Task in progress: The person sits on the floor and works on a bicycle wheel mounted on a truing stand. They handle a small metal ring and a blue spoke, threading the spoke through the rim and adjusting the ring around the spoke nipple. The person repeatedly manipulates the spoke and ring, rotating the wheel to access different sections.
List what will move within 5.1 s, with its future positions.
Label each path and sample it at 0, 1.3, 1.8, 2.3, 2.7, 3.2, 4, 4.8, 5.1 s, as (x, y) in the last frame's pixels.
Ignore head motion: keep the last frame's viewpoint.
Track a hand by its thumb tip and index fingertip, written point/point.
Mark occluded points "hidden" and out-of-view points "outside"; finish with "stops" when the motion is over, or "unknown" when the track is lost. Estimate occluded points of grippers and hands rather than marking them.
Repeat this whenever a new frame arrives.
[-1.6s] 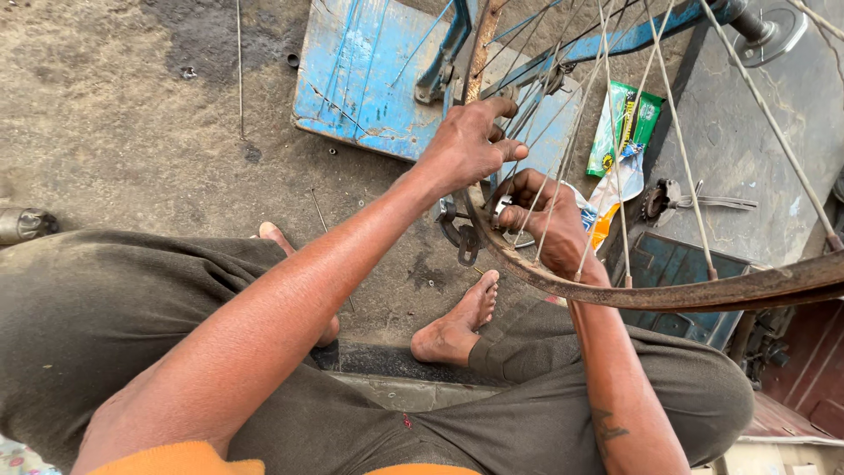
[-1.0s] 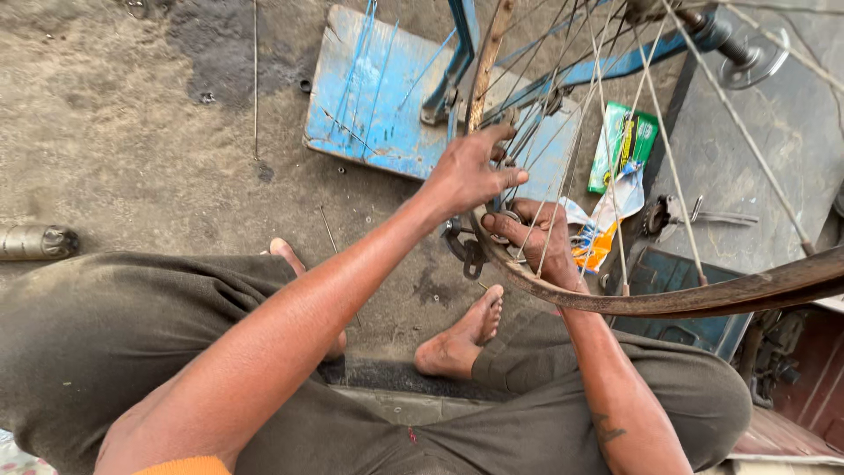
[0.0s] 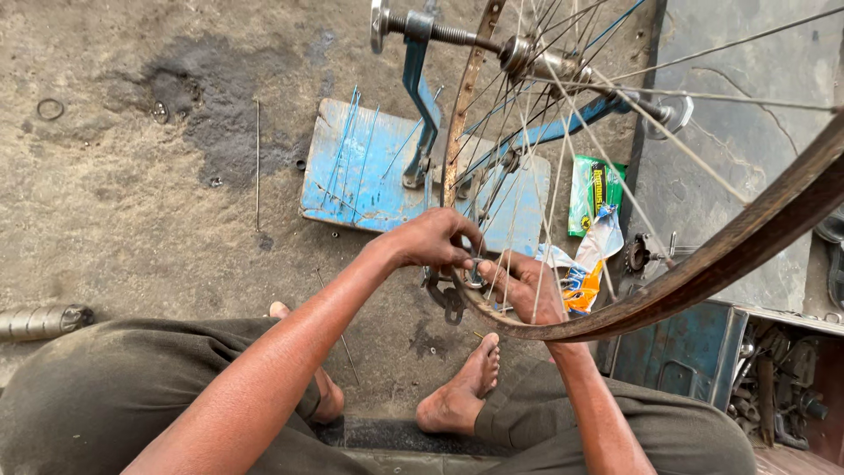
rusty spoked bicycle wheel: (593, 106) (600, 67) (616, 84) (596, 111) stops
small metal ring spoke key: (473, 273) (475, 270) (478, 273) (481, 279) (487, 283) (482, 283) hidden (509, 296) (498, 281)
left hand: (473, 267)/(479, 254) (471, 258)/(457, 242) (466, 212)/(459, 194) (471, 270)/(486, 250) (473, 285)/(496, 266) (481, 287)/(492, 273) (501, 274)/(476, 256) (500, 299)/(521, 286) (495, 291)/(496, 272)
right hand: (481, 267)/(482, 276) (492, 259)/(478, 250) (486, 278)/(472, 264) (492, 268)/(488, 261) (508, 292)/(500, 275) (505, 302)/(493, 282) (508, 286)/(487, 275) (532, 307)/(518, 289) (517, 308)/(511, 282)

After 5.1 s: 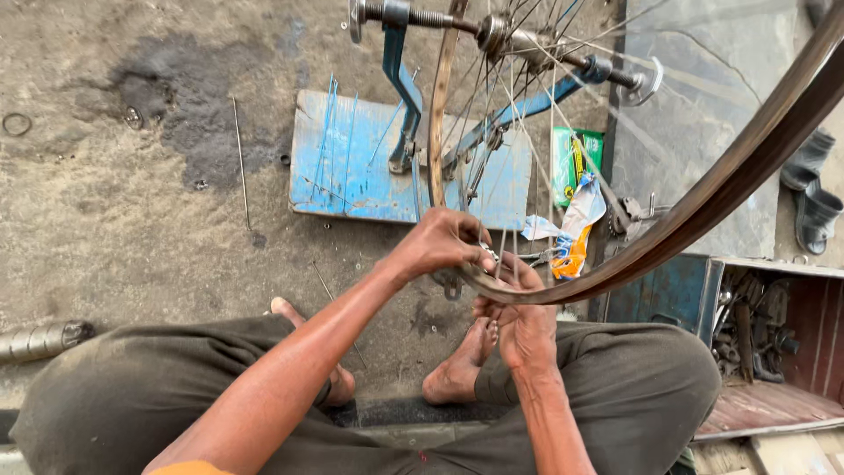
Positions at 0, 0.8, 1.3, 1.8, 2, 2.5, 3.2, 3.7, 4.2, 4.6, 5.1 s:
rusty spoked bicycle wheel: (574, 86) (572, 99) (567, 88) (567, 89) (567, 96) (566, 106) (566, 95) (567, 92) (572, 103) (569, 116) (568, 114)
small metal ring spoke key: (489, 255) (481, 253) (476, 251) (474, 252) (473, 253) hidden hidden (534, 269) (476, 250) stops
left hand: (488, 264)/(487, 247) (477, 246)/(458, 252) (478, 258)/(474, 251) (499, 268)/(497, 257) (478, 258)/(469, 244) (474, 252)/(456, 238) (482, 241)/(468, 237) (526, 272)/(543, 257) (479, 258)/(475, 241) (474, 253)/(462, 235) (464, 245)/(457, 236)
right hand: (511, 278)/(502, 254) (488, 253)/(475, 243) (499, 252)/(480, 250) (514, 277)/(494, 247) (489, 266)/(480, 245) (484, 260)/(467, 251) (482, 244)/(470, 246) (555, 290)/(540, 258) (497, 276)/(493, 255) (477, 265)/(470, 243) (475, 261)/(473, 225)

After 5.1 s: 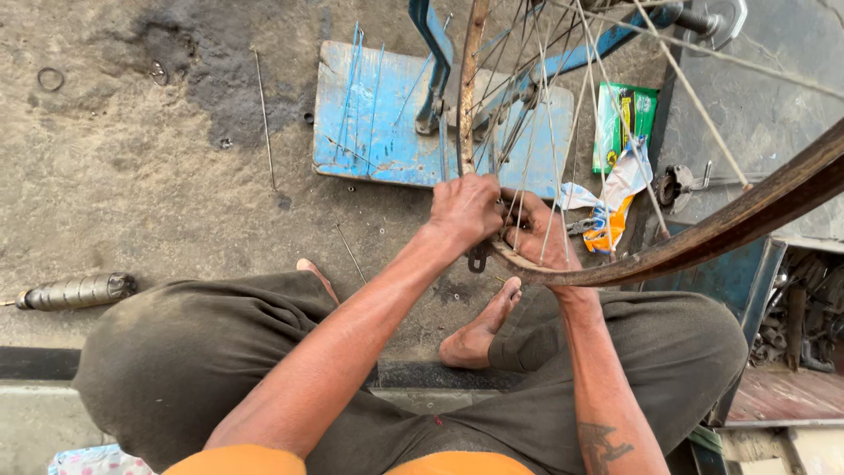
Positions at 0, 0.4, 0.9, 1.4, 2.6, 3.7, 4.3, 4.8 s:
rusty spoked bicycle wheel: (620, 66) (619, 57) (624, 77) (620, 96) (628, 112) (380, 125) (379, 150) (376, 146)
small metal ring spoke key: (502, 211) (504, 214) (505, 217) (576, 235) (532, 213) (592, 173) (586, 171) (580, 171)
left hand: (493, 211)/(485, 202) (503, 205)/(493, 200) (516, 172)/(498, 117) (509, 174)/(502, 125) (500, 151)/(491, 98) (474, 133)/(448, 106) (471, 135)/(454, 116) (480, 152)/(456, 116)
right hand: (503, 229)/(503, 191) (495, 215)/(500, 195) (512, 199)/(507, 198) (591, 229)/(589, 214) (546, 214)/(546, 198) (598, 172)/(601, 153) (591, 170)/(595, 153) (583, 169)/(589, 153)

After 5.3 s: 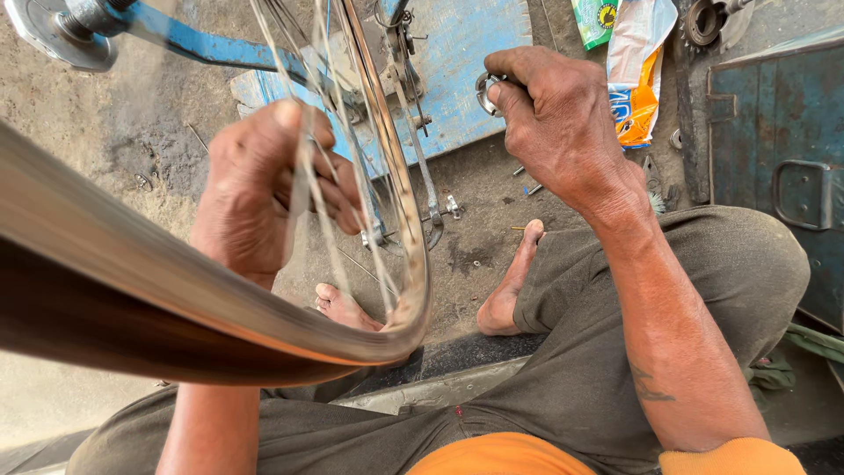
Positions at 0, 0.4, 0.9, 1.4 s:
small metal ring spoke key: (492, 94) (493, 93) (490, 95) (446, 142)
left hand: (286, 108)/(321, 140) (179, 61)/(279, 118) (285, 115)/(331, 131) (279, 119)/(310, 114)
right hand: (494, 88)/(491, 64) (496, 88)/(492, 64) (491, 92)/(488, 65) (455, 135)/(445, 115)

